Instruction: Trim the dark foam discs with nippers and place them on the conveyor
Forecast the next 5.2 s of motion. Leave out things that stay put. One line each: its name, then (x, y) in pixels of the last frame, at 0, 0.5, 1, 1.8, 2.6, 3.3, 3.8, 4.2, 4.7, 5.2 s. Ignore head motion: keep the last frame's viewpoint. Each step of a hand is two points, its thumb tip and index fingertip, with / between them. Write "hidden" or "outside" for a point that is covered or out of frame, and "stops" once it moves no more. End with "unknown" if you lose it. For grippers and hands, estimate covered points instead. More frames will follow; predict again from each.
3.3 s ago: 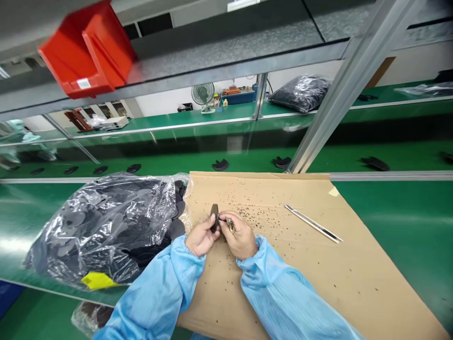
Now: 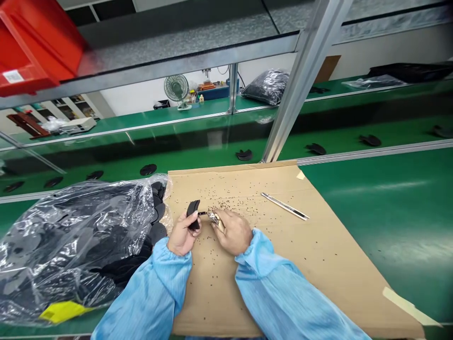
metal nippers with cream handles: (217, 221) (215, 222) (220, 218) (210, 231) (230, 211) (161, 209) (189, 195) (231, 207) (227, 213) (227, 212)
stack of dark foam pieces: (194, 214) (193, 215) (195, 208) (196, 223) (200, 213) (188, 258) (193, 236) (191, 210) (203, 218) (204, 219)
dark oval foam disc: hidden hidden hidden hidden hidden hidden (180, 203) (212, 206) (205, 213) (205, 215)
left hand: (198, 213)/(194, 215) (198, 213)/(194, 214) (195, 209)/(191, 207) (200, 213)/(202, 210) (197, 208)/(196, 206) (182, 262)/(208, 241) (192, 238)/(196, 236) (198, 211)/(198, 204) (207, 217)/(205, 206) (207, 218)/(207, 208)
right hand: (215, 224)/(211, 213) (220, 229)/(213, 223) (220, 224)/(213, 214) (214, 237)/(206, 230) (218, 218)/(212, 215) (160, 215)/(155, 208) (182, 202)/(182, 198) (217, 206)/(219, 204) (212, 212)/(217, 215) (211, 215)/(215, 211)

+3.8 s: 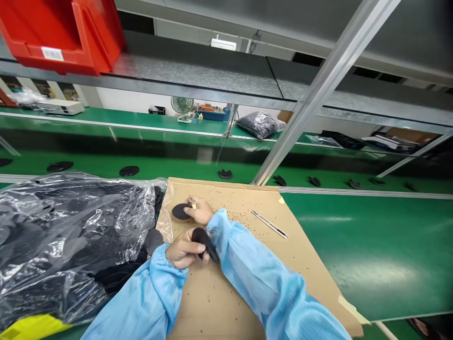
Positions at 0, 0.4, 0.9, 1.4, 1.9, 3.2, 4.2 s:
metal nippers with cream handles: (192, 204) (234, 219) (229, 225) (231, 224) (232, 225) (233, 223) (235, 220)
stack of dark foam pieces: (205, 243) (197, 219) (206, 228) (207, 228) (208, 229) (179, 177) (165, 169)
dark oval foam disc: (182, 211) (217, 217) (210, 223) (210, 224) (211, 227) (182, 177) hidden
left hand: (204, 245)/(205, 244) (206, 220)/(203, 214) (214, 227)/(209, 217) (213, 227)/(211, 219) (213, 229)/(209, 223) (186, 181)/(182, 173) (217, 174)/(213, 169)
right hand: (185, 210)/(185, 206) (223, 218)/(223, 216) (217, 222)/(220, 226) (217, 225)/(219, 222) (216, 228)/(222, 224) (224, 219)/(223, 218) (226, 218)/(226, 215)

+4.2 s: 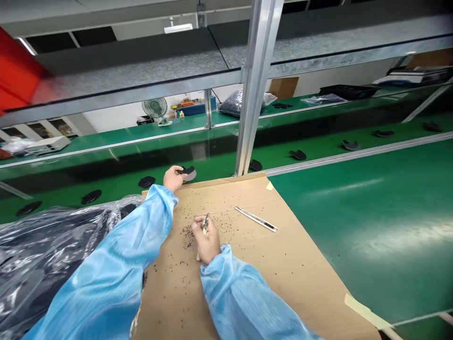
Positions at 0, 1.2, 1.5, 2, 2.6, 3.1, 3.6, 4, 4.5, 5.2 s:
metal nippers with cream handles: (205, 225) (179, 248) (181, 247) (186, 240) (183, 243) (175, 252) (173, 256) (173, 258) (191, 239) (126, 256)
stack of dark foam pieces: (188, 174) (128, 255) (130, 255) (132, 246) (137, 242) (133, 252) (139, 257) (140, 259) (136, 250) (135, 334)
left hand: (188, 175)/(184, 171) (152, 236)/(157, 228) (153, 236)/(157, 228) (154, 238)/(150, 226) (154, 238)/(152, 223) (153, 234)/(158, 229) (157, 237)/(162, 232) (158, 239)/(163, 234) (158, 236)/(161, 227) (152, 335)/(173, 312)
right hand: (193, 225)/(195, 221) (175, 251)/(173, 234) (183, 249)/(174, 237) (183, 244)/(178, 233) (181, 247)/(176, 235) (174, 255)/(169, 240) (173, 261)/(166, 247) (179, 262)/(170, 254) (181, 239)/(182, 225) (129, 265)/(115, 260)

